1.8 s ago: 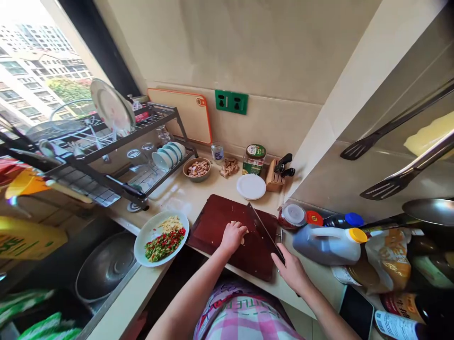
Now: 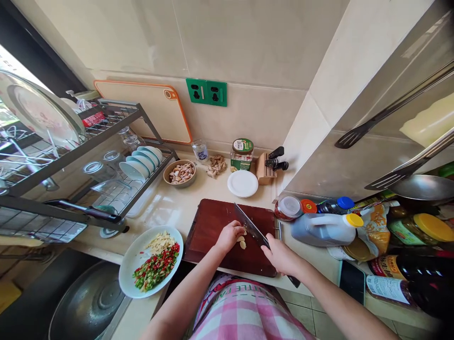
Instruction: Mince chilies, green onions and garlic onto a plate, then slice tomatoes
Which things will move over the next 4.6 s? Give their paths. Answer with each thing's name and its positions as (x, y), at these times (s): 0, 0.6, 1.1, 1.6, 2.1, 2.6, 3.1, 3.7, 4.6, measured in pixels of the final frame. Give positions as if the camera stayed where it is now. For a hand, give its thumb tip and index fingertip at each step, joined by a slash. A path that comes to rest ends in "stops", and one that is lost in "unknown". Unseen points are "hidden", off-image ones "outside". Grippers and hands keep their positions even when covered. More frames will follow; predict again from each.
steel cleaver with black handle: (255, 230) (253, 229) (253, 230) (254, 233) (252, 233) (252, 233) (254, 236) (252, 236) (250, 237)
pile of cut garlic: (242, 240) (243, 239) (243, 237) (244, 235) (243, 234) (240, 237) (246, 234) (245, 233) (247, 230)
left hand: (244, 232)/(246, 235) (243, 229)/(245, 233) (240, 239)/(241, 239) (242, 232)/(242, 235) (241, 232)/(242, 235) (227, 232)/(231, 230) (242, 233)/(243, 236) (241, 239)/(243, 241) (240, 239)/(242, 240)
right hand: (263, 246)/(264, 248) (262, 249)/(263, 249) (263, 248)/(263, 248) (265, 252)/(266, 252) (264, 249)/(264, 249) (262, 252)/(263, 253) (267, 254)/(268, 255) (268, 252)/(269, 253) (263, 256)/(264, 256)

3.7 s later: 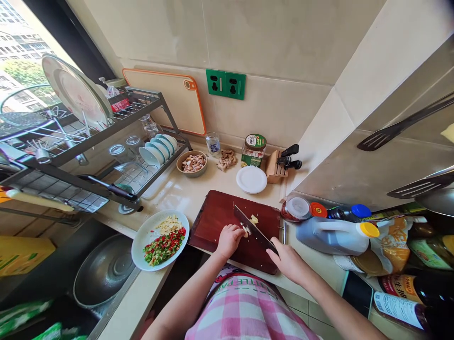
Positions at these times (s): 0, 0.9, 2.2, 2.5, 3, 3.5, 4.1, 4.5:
steel cleaver with black handle: (255, 231) (253, 233) (255, 246) (249, 243) (272, 271) (266, 237) (257, 236) (253, 234)
pile of cut garlic: (248, 228) (251, 225) (252, 224) (254, 222) (250, 229) (248, 231) (249, 233) (248, 237)
left hand: (245, 233)/(246, 235) (243, 233)/(245, 235) (242, 232)/(248, 232) (251, 227)/(252, 231) (247, 239)/(258, 229) (251, 237)/(251, 227) (249, 234)/(251, 232) (247, 233)/(249, 233)
right hand: (270, 249)/(271, 250) (265, 252)/(265, 253) (271, 267)/(267, 258) (274, 266)/(265, 256) (295, 321)/(289, 299) (272, 263)/(270, 261) (268, 264)/(266, 259) (264, 261)/(263, 259)

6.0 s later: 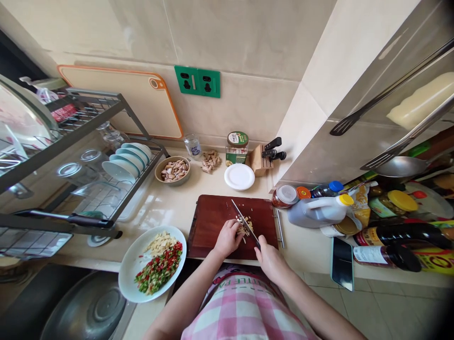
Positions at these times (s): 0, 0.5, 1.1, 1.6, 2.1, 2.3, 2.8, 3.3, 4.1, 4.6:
left hand: (243, 234)/(244, 229) (239, 230)/(242, 227) stops
right hand: (258, 248)/(258, 247) (254, 248)/(254, 247) (253, 247)/(253, 246) (252, 243)/(253, 242) (249, 245)/(250, 242) (249, 246)/(249, 242) (248, 243)/(248, 241) (245, 244)/(246, 239) (261, 247)/(261, 247) (258, 246)/(258, 245)

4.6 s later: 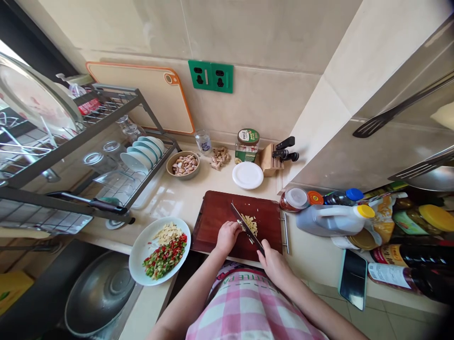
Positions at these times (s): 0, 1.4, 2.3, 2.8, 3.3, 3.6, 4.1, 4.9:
steel cleaver with black handle: (247, 228) (263, 239) (254, 244) (275, 226) (270, 245) (283, 252) (257, 236) (162, 254)
pile of cut garlic: (249, 225) (253, 224) (257, 222) (251, 222) (249, 224) (252, 225) (220, 232) (159, 246)
left hand: (242, 228)/(242, 229) (244, 237)/(249, 233) (252, 222)/(256, 225) (260, 252)/(265, 234) (249, 234)/(251, 220) (244, 223)/(246, 212) (258, 220)/(257, 209) (156, 235)/(160, 225)
right hand: (262, 246)/(262, 245) (286, 247)/(279, 241) (283, 247)/(275, 244) (282, 246)/(284, 252) (277, 269)/(278, 278) (285, 275)/(284, 285) (257, 255)/(256, 261) (163, 275)/(174, 277)

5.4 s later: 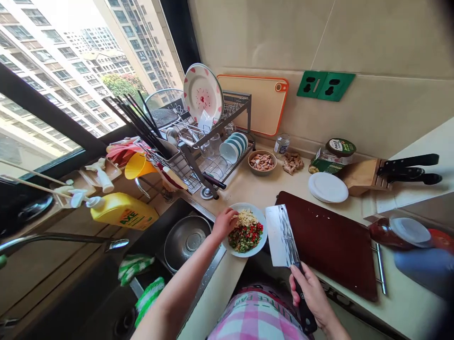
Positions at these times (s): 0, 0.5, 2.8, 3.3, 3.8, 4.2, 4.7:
steel cleaver with black handle: (284, 242) (369, 262) hidden hidden (347, 240) (341, 234) (333, 231)
small piece of ginger: hidden hidden (291, 160) (301, 162) (325, 232) (324, 235) (327, 235)
left hand: (237, 218)/(238, 215) (240, 215)/(241, 214) (296, 160)/(292, 160) (303, 159)/(298, 161) (327, 231)/(328, 233) (324, 234)/(323, 235) (324, 233)/(328, 234)
right hand: (291, 266)/(293, 277) (371, 285)/(369, 292) unknown

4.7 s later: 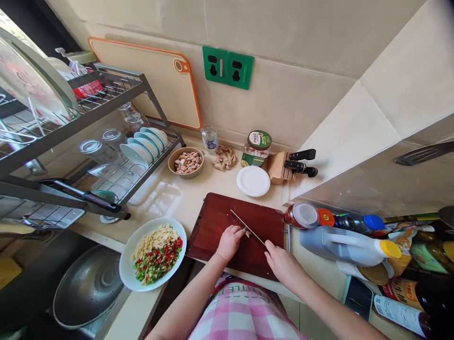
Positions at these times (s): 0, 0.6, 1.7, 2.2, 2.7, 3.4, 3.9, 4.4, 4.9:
steel cleaver with black handle: (249, 230) (246, 224) (252, 225) (250, 241) (248, 249) (285, 260) (264, 237) (256, 229) (254, 230)
left hand: (242, 233)/(247, 232) (243, 232)/(247, 232) (243, 233)/(248, 231) (238, 218)/(240, 216) (251, 232)/(253, 236) stops
right hand: (267, 252)/(264, 251) (261, 247)/(259, 243) (262, 242)/(261, 242) (267, 261)/(263, 255) (263, 266)/(259, 263) (298, 297)/(293, 290) (277, 261)/(274, 261) (270, 254)/(268, 251) (267, 250)/(266, 248)

